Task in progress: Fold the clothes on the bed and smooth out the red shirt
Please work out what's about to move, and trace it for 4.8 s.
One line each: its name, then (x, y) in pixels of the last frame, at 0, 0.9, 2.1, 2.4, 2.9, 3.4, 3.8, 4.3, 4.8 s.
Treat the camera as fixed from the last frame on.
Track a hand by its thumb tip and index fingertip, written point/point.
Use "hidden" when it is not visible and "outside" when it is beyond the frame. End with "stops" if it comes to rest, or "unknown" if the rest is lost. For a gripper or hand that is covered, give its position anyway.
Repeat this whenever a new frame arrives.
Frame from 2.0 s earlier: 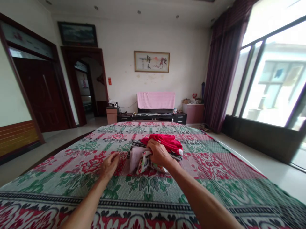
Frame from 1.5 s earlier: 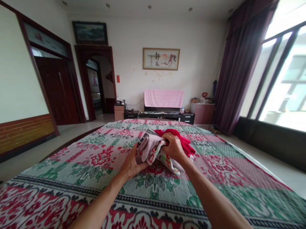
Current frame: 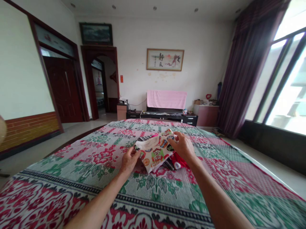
white garment with colorful print: (156, 152) (140, 136) (131, 126) (113, 136) (115, 152) (111, 144) (108, 138) (104, 139) (103, 137)
left hand: (139, 151)/(138, 149) (121, 129)/(120, 129) (115, 108)/(115, 110) (110, 108)/(110, 110) (114, 146)/(110, 149) unknown
right hand: (170, 139)/(172, 135) (170, 132)/(168, 134) (162, 152)/(162, 142) (156, 154)/(154, 147) (149, 159)/(145, 155) (143, 156)/(139, 151) (138, 159)/(137, 162) (135, 162)/(134, 165) (136, 161)/(134, 165)

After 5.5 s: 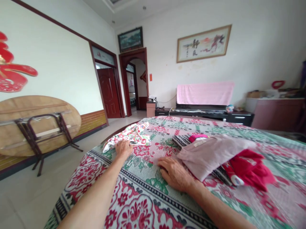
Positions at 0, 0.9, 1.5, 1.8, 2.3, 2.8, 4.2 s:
pale pink garment: (210, 154) (210, 154) (207, 147) (205, 142) (194, 142) (167, 142) (165, 142)
left hand: (131, 145)/(131, 143) (117, 144)/(117, 141) (141, 147)/(144, 145) (155, 148)/(157, 141) (162, 150)/(160, 149) (147, 129)/(149, 131) (145, 131)/(147, 127)
right hand: (163, 169)/(158, 167) (148, 160)/(145, 159) unknown

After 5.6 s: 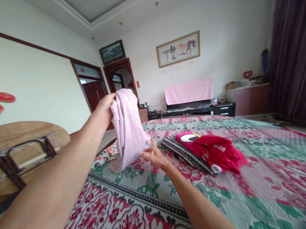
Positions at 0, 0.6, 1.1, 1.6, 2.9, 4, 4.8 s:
pale pink garment: (129, 130) (142, 160) (125, 143) (129, 142) (113, 143) (109, 149) (109, 149)
black and white striped knit garment: (184, 153) (184, 153) (184, 153) (184, 153) (184, 153) (184, 153) (176, 149)
right hand: (143, 153)/(150, 139) (160, 158)/(159, 158) (146, 153)/(141, 146) (151, 158)/(147, 158) (163, 147)/(160, 147) (184, 132)/(185, 126) (179, 149)/(179, 143)

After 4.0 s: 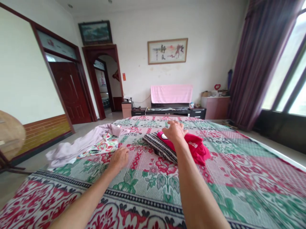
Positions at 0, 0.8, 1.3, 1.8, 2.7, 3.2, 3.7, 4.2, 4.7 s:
black and white striped knit garment: (160, 146) (156, 145) (149, 131) (141, 147) (125, 154) (120, 154) (117, 154) (124, 139) (123, 141)
left hand: (126, 153)/(130, 153) (126, 153)/(130, 152) (126, 153)/(130, 150) (132, 146)/(134, 149) (118, 136)/(117, 140) (101, 123)/(103, 123) (96, 121)/(103, 123) (94, 128)/(92, 134) (93, 128)/(90, 132)
right hand: (166, 129)/(167, 124) (159, 145)/(160, 140) (158, 128)/(157, 128) (149, 131)/(147, 138) (143, 139)/(140, 141) (139, 158)/(138, 160) (129, 163)/(131, 165) (160, 118)/(157, 120) (161, 114)/(160, 116)

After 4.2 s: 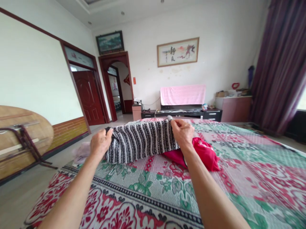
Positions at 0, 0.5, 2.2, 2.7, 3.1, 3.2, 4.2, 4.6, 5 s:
black and white striped knit garment: (141, 141) (140, 142) hidden (101, 137) (102, 138) (102, 138) (115, 136) (122, 140) (128, 145)
right hand: (174, 121)/(171, 123) (176, 117)/(174, 118) (189, 134)/(187, 138) (184, 136)/(184, 139) (184, 136)/(183, 140) (183, 136)/(183, 140) (183, 137)/(182, 141) stops

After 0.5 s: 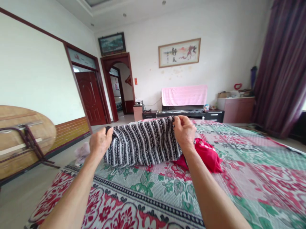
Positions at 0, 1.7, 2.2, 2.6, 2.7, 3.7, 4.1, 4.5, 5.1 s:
black and white striped knit garment: (142, 142) hidden (103, 138) (104, 138) (104, 138) (117, 136) (123, 140) (129, 146) (124, 133)
right hand: (178, 117)/(175, 118) (190, 134)/(189, 139) (185, 136)/(185, 140) (185, 137)/(184, 140) (185, 137)/(184, 141) (184, 138)/(183, 142) (183, 139)/(183, 142) stops

